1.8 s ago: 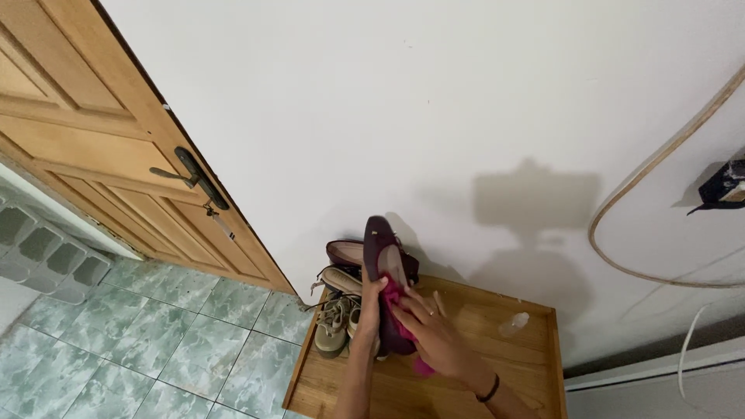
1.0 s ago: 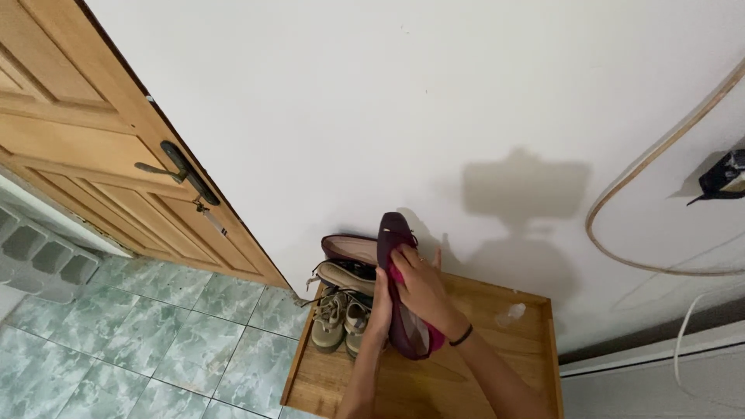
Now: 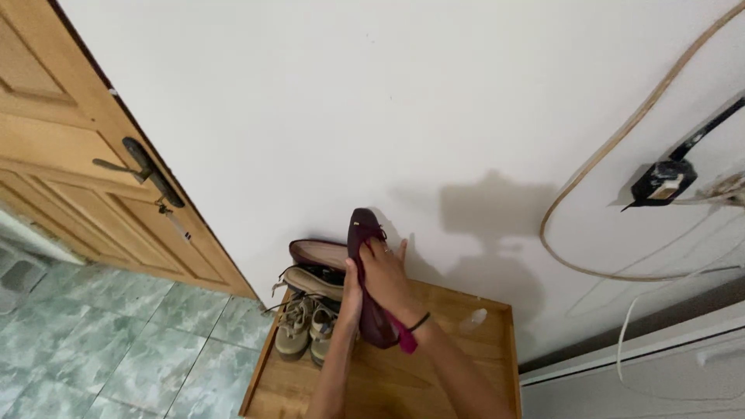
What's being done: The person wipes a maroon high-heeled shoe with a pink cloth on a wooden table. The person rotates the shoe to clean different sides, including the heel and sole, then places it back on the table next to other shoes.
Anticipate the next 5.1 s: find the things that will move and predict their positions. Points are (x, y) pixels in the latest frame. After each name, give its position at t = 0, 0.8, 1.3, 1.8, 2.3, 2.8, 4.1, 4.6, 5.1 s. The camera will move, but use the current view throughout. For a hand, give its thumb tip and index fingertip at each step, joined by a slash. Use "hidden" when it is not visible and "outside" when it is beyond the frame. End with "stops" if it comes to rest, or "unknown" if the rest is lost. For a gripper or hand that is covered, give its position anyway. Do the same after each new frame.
maroon shoe: (369, 278) (369, 277) (345, 274) (352, 274) (365, 277) (372, 289) (368, 282) (376, 274) (356, 282)
pink cloth: (403, 332) (407, 323) (369, 329) (374, 330) (410, 348) (415, 284) (388, 348) stops
left hand: (352, 249)/(358, 246) (351, 251)/(349, 240) (317, 264)/(330, 253) (334, 262)/(326, 248) (352, 266)/(342, 251) (363, 273)/(356, 254) (342, 276)/(357, 266) (362, 266)/(374, 259) (332, 263)/(332, 261)
right hand: (366, 264)/(358, 244) (365, 259)/(359, 246) (362, 322)/(343, 306) (373, 325)/(356, 296) (399, 331)/(374, 312) (388, 300)/(382, 296) (392, 342)/(372, 323) (377, 281)/(364, 261) (381, 339)/(376, 306)

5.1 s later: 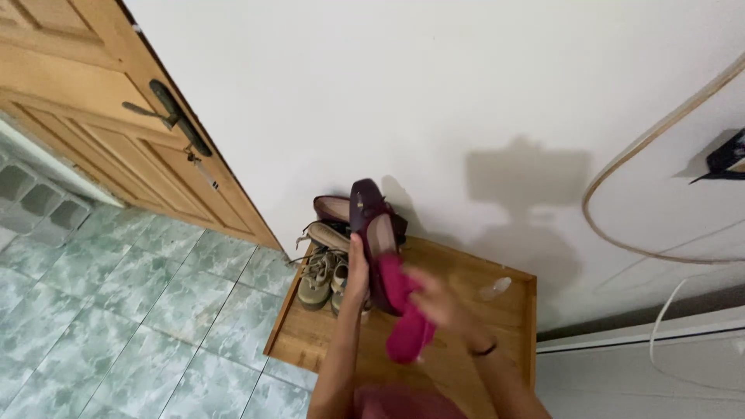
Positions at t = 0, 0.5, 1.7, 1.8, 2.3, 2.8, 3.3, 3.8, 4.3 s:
maroon shoe: (377, 244) (408, 279) (407, 271) (402, 269) (377, 260) (398, 270) (370, 260) (395, 270) (397, 268)
pink cloth: (405, 310) (428, 250) (437, 247) (434, 247) (403, 295) (427, 252) (394, 287) (424, 266) (426, 280)
left hand: (353, 223)/(354, 222) (403, 242)/(410, 223) (405, 252)/(398, 240) (409, 243)/(400, 227) (381, 240)/(379, 228) (415, 260)/(410, 236) (380, 240)/(373, 226) (408, 251)/(411, 234) (404, 255)/(405, 238)
right hand: (399, 301)/(396, 270) (403, 227)/(405, 218) (425, 196)/(431, 186) (422, 201)/(428, 191) (392, 274)/(392, 268) (407, 202)/(408, 199) (387, 274)/(389, 260) (413, 220)/(415, 208) (416, 232)/(417, 225)

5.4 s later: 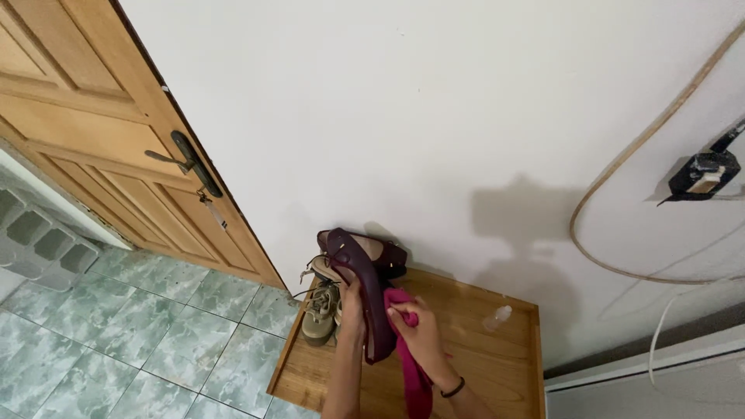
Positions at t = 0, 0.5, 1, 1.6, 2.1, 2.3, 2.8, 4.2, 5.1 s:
maroon shoe: (368, 293) (348, 286) (358, 282) (409, 304) (364, 292) (388, 295) (366, 285) (376, 281) (394, 282)
pink cloth: (409, 347) (408, 345) (406, 333) (436, 265) (389, 338) (403, 280) (389, 319) (418, 317) (467, 265)
left hand: (361, 274)/(358, 262) (338, 272)/(349, 269) (342, 259)/(363, 265) (425, 279)/(420, 267) (359, 261)/(353, 258) (394, 271)/(390, 264) (366, 269)/(370, 262) (369, 260)/(364, 261) (368, 262)/(406, 254)
right hand: (390, 310)/(388, 308) (395, 315)/(394, 307) (387, 301)/(388, 301) (420, 235)/(419, 227) (393, 356)/(381, 339) (402, 294)/(395, 274) (393, 334)/(371, 315) (406, 285)/(403, 278) (476, 245)/(488, 226)

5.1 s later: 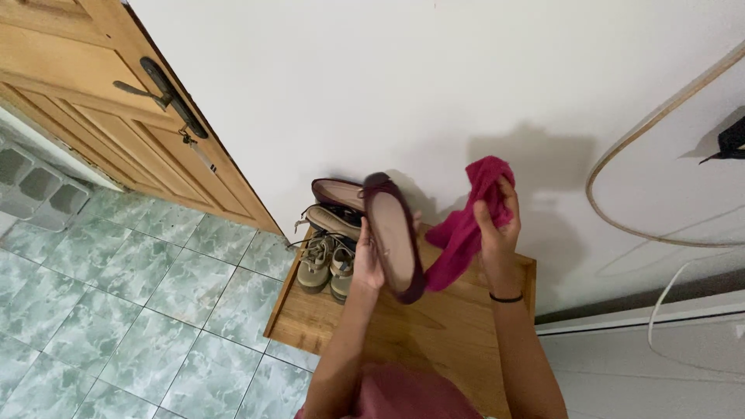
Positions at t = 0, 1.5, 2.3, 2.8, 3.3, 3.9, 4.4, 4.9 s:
maroon shoe: (392, 237) (362, 236) (339, 242) (333, 261) (340, 275) (419, 287) (437, 284) (439, 286)
pink cloth: (470, 221) (416, 285) (413, 287) (378, 318) (393, 324) (445, 346) (442, 344) (456, 328)
left hand: (365, 216)/(406, 209) (334, 207)/(355, 206) (295, 231)/(326, 213) (319, 253)/(341, 238) (334, 269)/(345, 257) (408, 271)/(410, 268) (427, 294)/(425, 285) (426, 277)/(423, 279)
right hand: (481, 200)/(496, 180) (395, 308)/(380, 288) (426, 293)/(408, 272) (394, 291)/(397, 272) (396, 293)/(388, 280) (431, 313)/(433, 313) (444, 309)/(443, 307) (454, 292)/(453, 295)

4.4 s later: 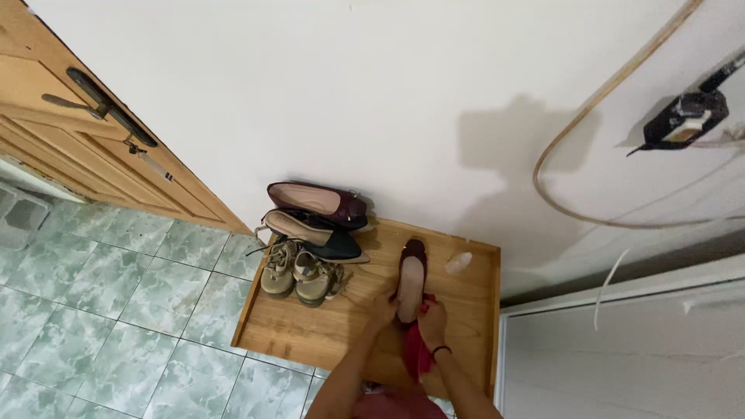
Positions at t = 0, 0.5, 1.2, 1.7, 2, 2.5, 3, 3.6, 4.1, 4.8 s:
maroon shoe: (317, 201) (317, 201) (317, 201) (325, 200) (334, 201) (349, 234) (346, 217) (346, 236) (357, 245) (335, 247)
pink cloth: (419, 343) (431, 328) (395, 249) (376, 247) (398, 250) (418, 228) (369, 169) (370, 226) (387, 233) (369, 228)
left hand: (402, 295)/(401, 286) (398, 279)/(396, 281) (279, 203)/(271, 198) (285, 196)/(282, 196) (264, 189)/(274, 191) (359, 233)/(367, 219) (358, 218)/(360, 199) (354, 240)/(359, 223) (366, 252)/(371, 231) (342, 258)/(351, 232)
right hand: (420, 309)/(419, 306) (428, 291)/(427, 294) (370, 210)/(384, 223) (358, 207)/(367, 218) (381, 209)/(385, 218) (391, 171)/(395, 180) (382, 189)/(356, 155) (374, 234)/(361, 223) (398, 235)/(377, 198) (371, 226)/(376, 176)

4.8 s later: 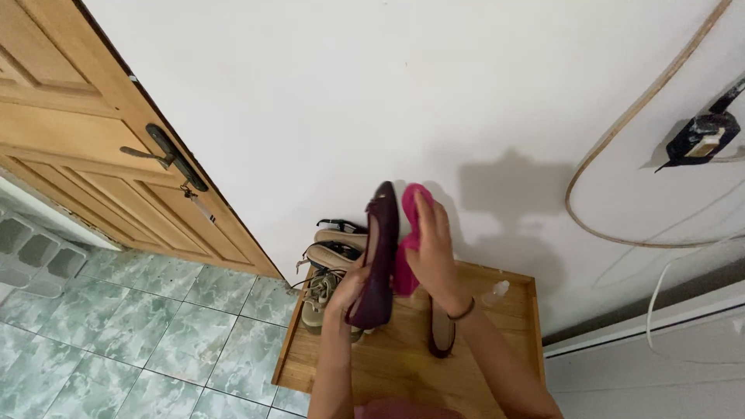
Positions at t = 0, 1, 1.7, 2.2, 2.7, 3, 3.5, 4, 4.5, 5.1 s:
maroon shoe: (377, 258) (359, 235) (350, 231) (369, 235) (409, 246) (419, 260) (405, 261) (400, 257) (403, 257) (370, 239)
pink cloth: (410, 239) (396, 268) (378, 276) (416, 274) (437, 214) (446, 228) (454, 252) (436, 250) (391, 214) (432, 295)
left hand: (381, 271)/(387, 248) (370, 245)/(361, 226) (354, 246)/(360, 236) (370, 231)/(349, 222) (399, 244)/(389, 220) (409, 262)/(402, 229) (403, 269)/(386, 221) (406, 259)/(379, 216) (377, 233)/(377, 218) (369, 219)/(346, 226)
right hand: (410, 238)/(416, 190) (403, 294)/(382, 255) (384, 308)/(364, 278) (421, 278)/(406, 247) (440, 227)/(427, 191) (450, 235)/(439, 205) (460, 238)/(438, 202) (450, 237)/(427, 203) (403, 243)/(379, 225) (420, 282)/(395, 267)

